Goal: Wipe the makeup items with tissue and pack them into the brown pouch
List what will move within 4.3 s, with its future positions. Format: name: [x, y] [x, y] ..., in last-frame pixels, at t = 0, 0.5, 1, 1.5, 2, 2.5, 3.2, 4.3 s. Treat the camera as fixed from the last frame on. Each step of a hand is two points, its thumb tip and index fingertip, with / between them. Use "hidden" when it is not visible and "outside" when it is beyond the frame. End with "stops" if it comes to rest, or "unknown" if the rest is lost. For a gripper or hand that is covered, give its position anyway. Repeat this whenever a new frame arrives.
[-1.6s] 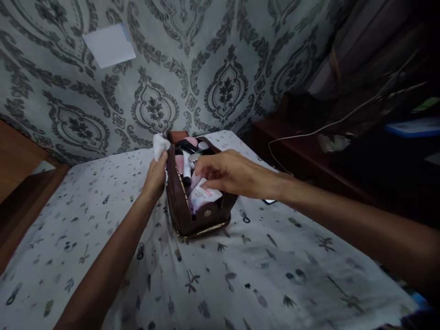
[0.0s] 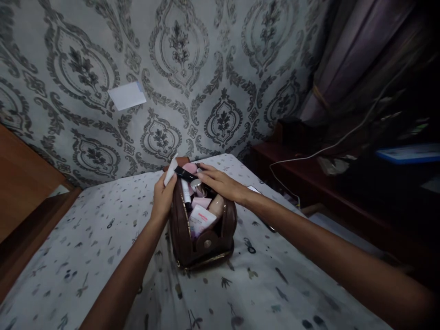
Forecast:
white tissue: [170, 171] [180, 168] [179, 164] [179, 162] [182, 168] [182, 164] hidden hidden
left hand: [177, 174]/[179, 172] [186, 170]/[188, 167] [183, 167]/[185, 163] [181, 166]/[186, 161] [183, 170]/[184, 170] [185, 166]/[188, 162] unknown
right hand: [194, 175]/[190, 176] [201, 178]/[194, 180] [193, 178]/[188, 179] [191, 180]/[186, 185] [186, 181]/[184, 173] [197, 170]/[189, 173] [201, 170]/[195, 176] [190, 176]/[187, 185]

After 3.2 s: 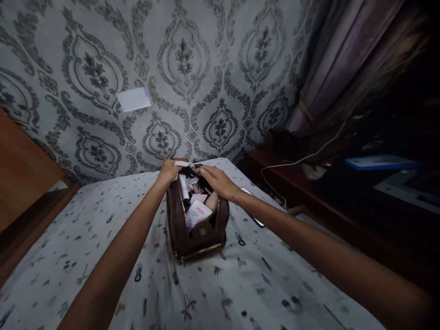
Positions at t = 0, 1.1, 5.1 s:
right hand: [199, 169]/[194, 174] [190, 174]/[187, 182] [178, 200]/[181, 173]

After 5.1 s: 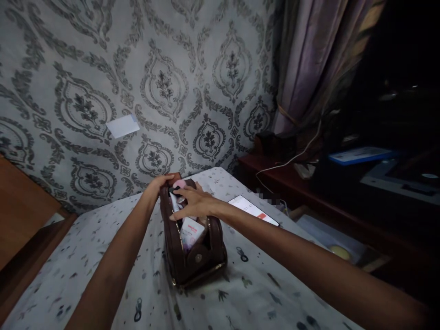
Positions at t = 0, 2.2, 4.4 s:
left hand: [176, 172]/[177, 176] [178, 206]/[188, 195] [167, 178]/[169, 178]
right hand: [170, 221]/[173, 191] [179, 203]/[172, 191] [173, 194]/[172, 184]

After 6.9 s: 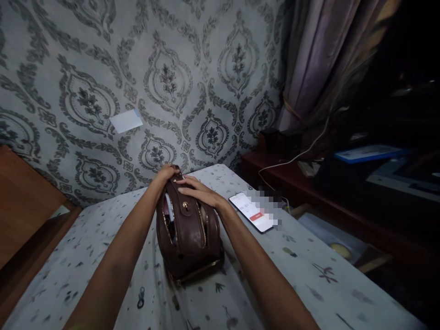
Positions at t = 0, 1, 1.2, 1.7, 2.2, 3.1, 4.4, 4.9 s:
left hand: [180, 166]/[178, 166] [183, 171]/[179, 170] [183, 175]/[179, 174] [182, 173]/[178, 174] [182, 172]/[179, 173] [165, 174]/[166, 177] [181, 175]/[178, 175] [185, 174]/[180, 174]
right hand: [177, 190]/[174, 184] [175, 192]/[173, 193] [173, 196]/[173, 192] [171, 196]/[176, 191] [171, 197]/[173, 192] [172, 198]/[172, 190] [173, 198]/[171, 191] [177, 200]/[178, 193]

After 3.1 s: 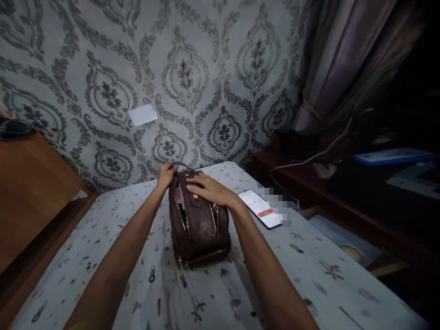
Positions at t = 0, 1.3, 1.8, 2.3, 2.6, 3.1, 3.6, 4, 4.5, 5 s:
left hand: [178, 167]/[177, 169] [193, 168]/[190, 168] [196, 168]/[192, 167] unknown
right hand: [186, 188]/[185, 181] [186, 188]/[184, 182] [191, 189]/[191, 184] [184, 206]/[194, 185] [184, 205]/[195, 184] [184, 205]/[195, 184] [189, 212]/[198, 190] [188, 212]/[198, 191] [189, 212]/[198, 191] [188, 215]/[198, 194]

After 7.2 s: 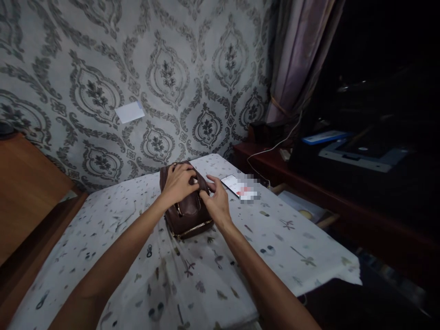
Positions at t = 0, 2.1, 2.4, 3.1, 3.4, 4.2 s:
right hand: [201, 191]/[205, 175] [188, 175]/[188, 170] [178, 181]/[188, 170] stops

